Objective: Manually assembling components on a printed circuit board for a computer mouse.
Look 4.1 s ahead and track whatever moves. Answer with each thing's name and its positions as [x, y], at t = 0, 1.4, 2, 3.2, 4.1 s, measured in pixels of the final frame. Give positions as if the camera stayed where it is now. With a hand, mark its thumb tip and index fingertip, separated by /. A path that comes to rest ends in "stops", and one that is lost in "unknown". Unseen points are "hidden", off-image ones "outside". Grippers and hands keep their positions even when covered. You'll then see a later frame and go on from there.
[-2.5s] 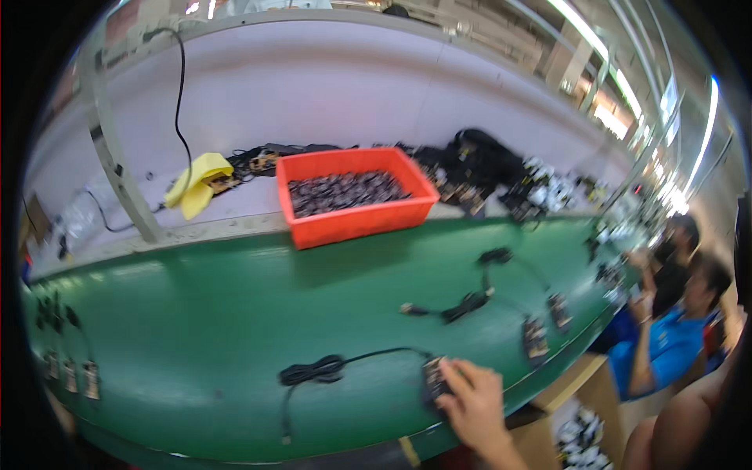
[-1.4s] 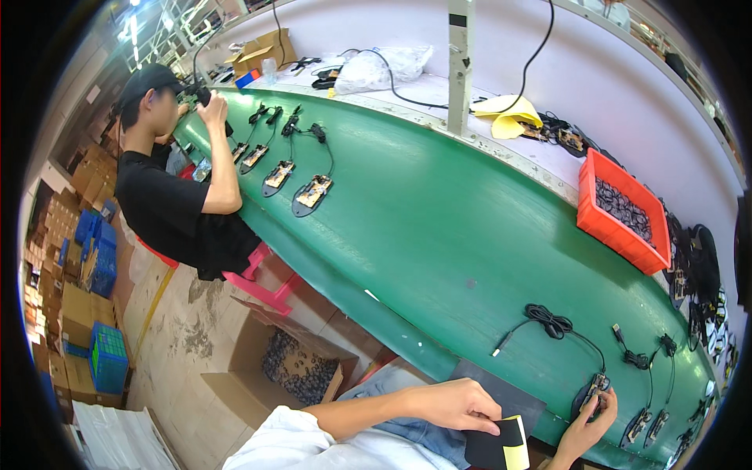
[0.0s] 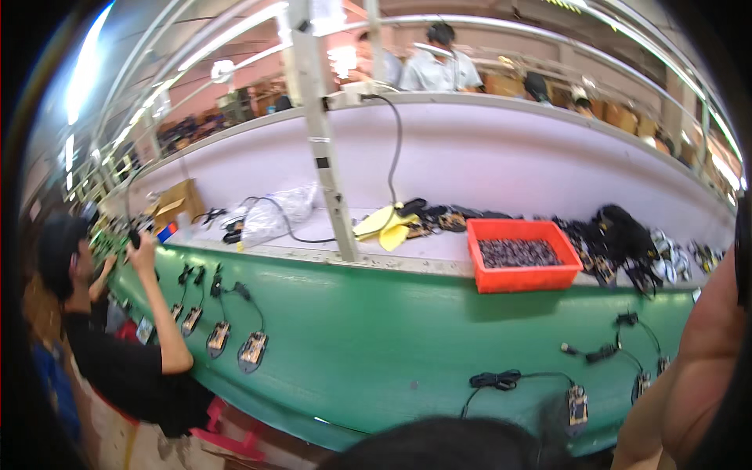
corded mouse base with circuit board: [253, 350] [253, 350] [435, 421] [531, 412] [531, 412]
corded mouse base with circuit board: [219, 337] [219, 337] [361, 394] [470, 412] [470, 412]
black foam strip with yellow backing: hidden hidden outside [497, 469] outside

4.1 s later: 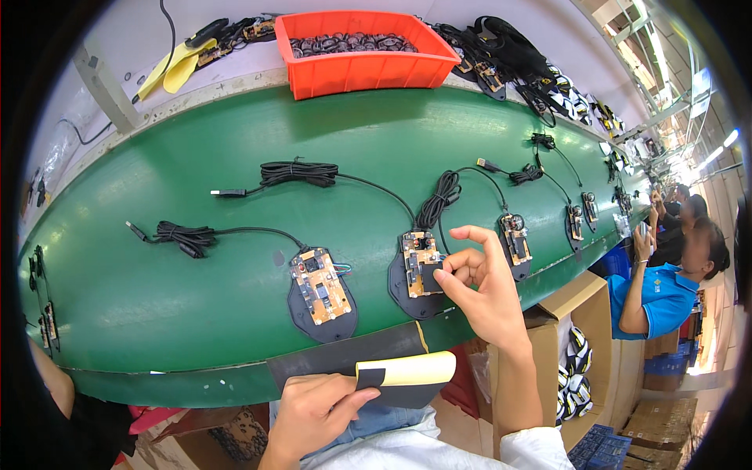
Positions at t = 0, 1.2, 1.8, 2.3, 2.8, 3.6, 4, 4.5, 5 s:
black foam strip with yellow backing: [405, 376] [389, 386] [384, 388] [363, 388] [350, 386] [425, 361] [585, 329] [589, 284] [558, 330]
folded black and yellow sandpaper: [347, 355] [347, 355] [347, 355] [347, 355] [347, 355] [328, 366] [312, 375] [254, 332] [254, 332]
small black foam pad: [431, 277] [428, 276] [429, 276] [416, 281] hidden hidden hidden hidden hidden
left hand: [373, 392]/[354, 402] [362, 402]/[348, 399] [358, 401]/[343, 400] [350, 394]/[334, 397] [332, 382]/[335, 381] [337, 393]/[337, 358] [273, 392]/[295, 374] [198, 427]/[173, 398] [213, 463]/[206, 451]
right hand: [440, 274]/[454, 235] [437, 270]/[455, 237] [426, 311]/[430, 287] [377, 377]/[368, 353] [357, 391]/[356, 376] [445, 361]/[446, 332] [435, 446]/[449, 434] [601, 242]/[590, 229] [445, 449]/[447, 444]

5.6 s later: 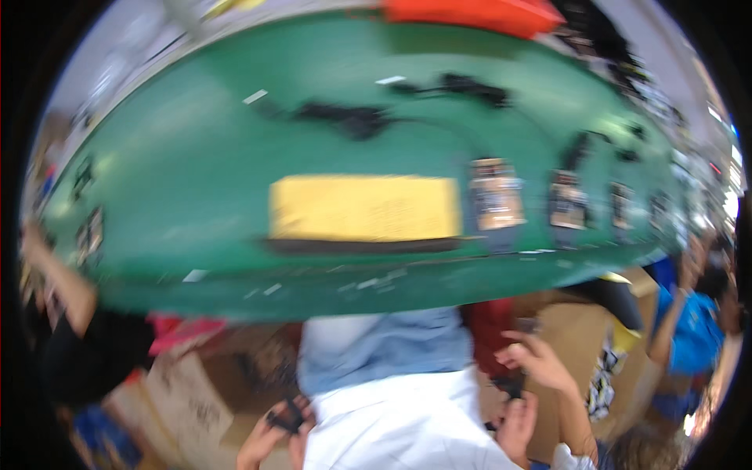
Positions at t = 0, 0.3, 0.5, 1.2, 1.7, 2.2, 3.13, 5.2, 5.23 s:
left hand: [292, 426]/[293, 404] [323, 423]/[328, 411] [310, 415]/[318, 420] [400, 394]/[398, 379] [398, 397]/[396, 382] [397, 378]/[396, 367] [395, 389]/[390, 374] [362, 299]/[362, 251] [361, 294]/[373, 248]
right hand: [518, 344]/[512, 339] [530, 332]/[520, 342] [515, 381]/[515, 374] [434, 403]/[433, 387] [424, 404]/[418, 390] [419, 385]/[412, 376] [419, 394]/[416, 385] [630, 318]/[619, 320] [632, 318]/[620, 322]

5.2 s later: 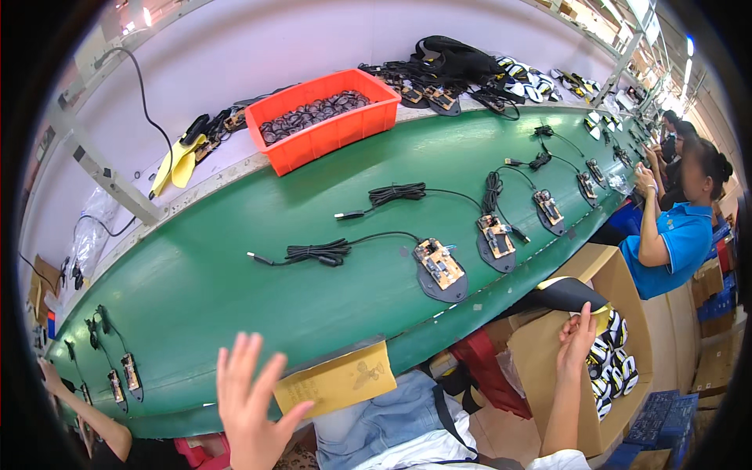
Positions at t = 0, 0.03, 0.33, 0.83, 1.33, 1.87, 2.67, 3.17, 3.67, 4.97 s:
black foam strip with yellow backing: [564, 296] [564, 296] [561, 299] [543, 346] [345, 356] [332, 355] [332, 345] [322, 359] [320, 374] [310, 374]
folded black and yellow sandpaper: [336, 380] [336, 380] [348, 371] [343, 369] [364, 348] stops
round mouse scroll wheel: hidden hidden hidden hidden hidden hidden [295, 113] [440, 248] [452, 315] [456, 322]
left hand: [299, 403]/[277, 375] [303, 399]/[291, 369] [336, 413]/[326, 391] [342, 395]/[352, 384] [370, 424]/[356, 382] [367, 399]/[360, 376] [235, 427]/[238, 402] [356, 396]/[347, 374] [346, 407]/[337, 380] [341, 406]/[332, 382]
right hand: [588, 305]/[580, 312] [590, 304]/[582, 313] [582, 309]/[579, 308] [574, 373]/[564, 326] [388, 376]/[384, 353] [307, 124]/[312, 117] [304, 126]/[305, 112] [463, 248]/[426, 225] [475, 309]/[456, 310] [487, 327]/[453, 298]

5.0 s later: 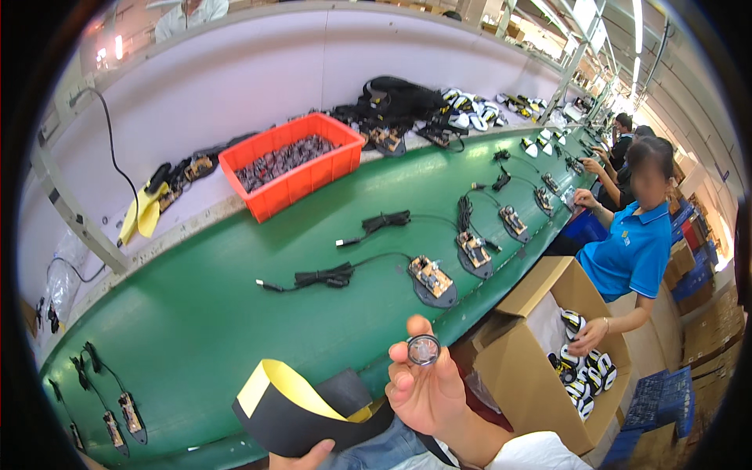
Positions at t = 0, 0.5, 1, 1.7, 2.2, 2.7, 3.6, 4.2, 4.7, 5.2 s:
corded mouse base with circuit board: [133, 416] [133, 416] [133, 416] [133, 416] [133, 416] [133, 416] [194, 389] [182, 410] [300, 331] [328, 307]
corded mouse base with circuit board: [115, 432] [115, 432] [115, 432] [115, 432] [115, 432] [115, 432] [115, 432] [144, 425] [247, 353] [285, 328]
black foam strip with yellow backing: [294, 414] [295, 402] [294, 399] [293, 403] [294, 404] [332, 385] [310, 367] [316, 387] [333, 393] [333, 412]
round mouse scroll wheel: [423, 349] [422, 319] [398, 326] [364, 347] [368, 343] hidden hidden hidden hidden hidden
left hand: [328, 441]/[316, 420] [328, 429]/[317, 417] [330, 422]/[316, 408] [326, 432]/[321, 427] [326, 430]/[320, 424] [374, 417]/[356, 385] [382, 405]/[370, 376] [376, 412]/[364, 389] [380, 425]/[355, 387] [378, 435]/[365, 413]
right hand: [452, 349]/[418, 327] [456, 314]/[411, 272] [448, 320]/[399, 275] [414, 338]/[376, 296] [415, 331]/[370, 299] [213, 346]/[219, 356] [175, 401]/[162, 397] [161, 430]/[147, 423] [270, 354]/[245, 358] [383, 333]/[368, 330]

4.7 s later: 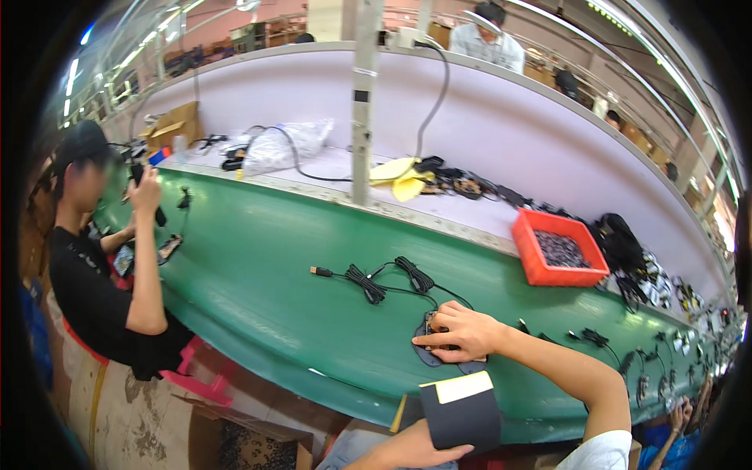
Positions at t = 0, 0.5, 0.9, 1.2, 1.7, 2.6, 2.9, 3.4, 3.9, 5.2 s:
corded mouse base with circuit board: [475, 356] [511, 354] stops
corded mouse base with circuit board: [431, 341] [478, 346] stops
black foam strip with yellow backing: [461, 411] [439, 424] [401, 430] [411, 424] [414, 429] [415, 430] [410, 434] [411, 428] [396, 439] [447, 419]
round mouse scroll wheel: hidden hidden [502, 427] [498, 428] [487, 420] [526, 342] [511, 338] stops
left hand: [470, 453]/[477, 418] [451, 461]/[458, 440] [429, 466]/[447, 440] [422, 458]/[440, 432] [427, 468]/[448, 438] [427, 464]/[441, 435] [423, 466]/[431, 430] [407, 441]/[422, 442] outside/[394, 464] [434, 455]/[429, 443]
right hand: [436, 354]/[418, 341] [525, 397]/[517, 388] [483, 436]/[480, 422] [473, 442]/[479, 423] [470, 437]/[476, 417] [523, 358]/[530, 340] [508, 355]/[512, 333] [536, 337]/[535, 327] [520, 239]/[526, 235] [557, 255]/[551, 248]

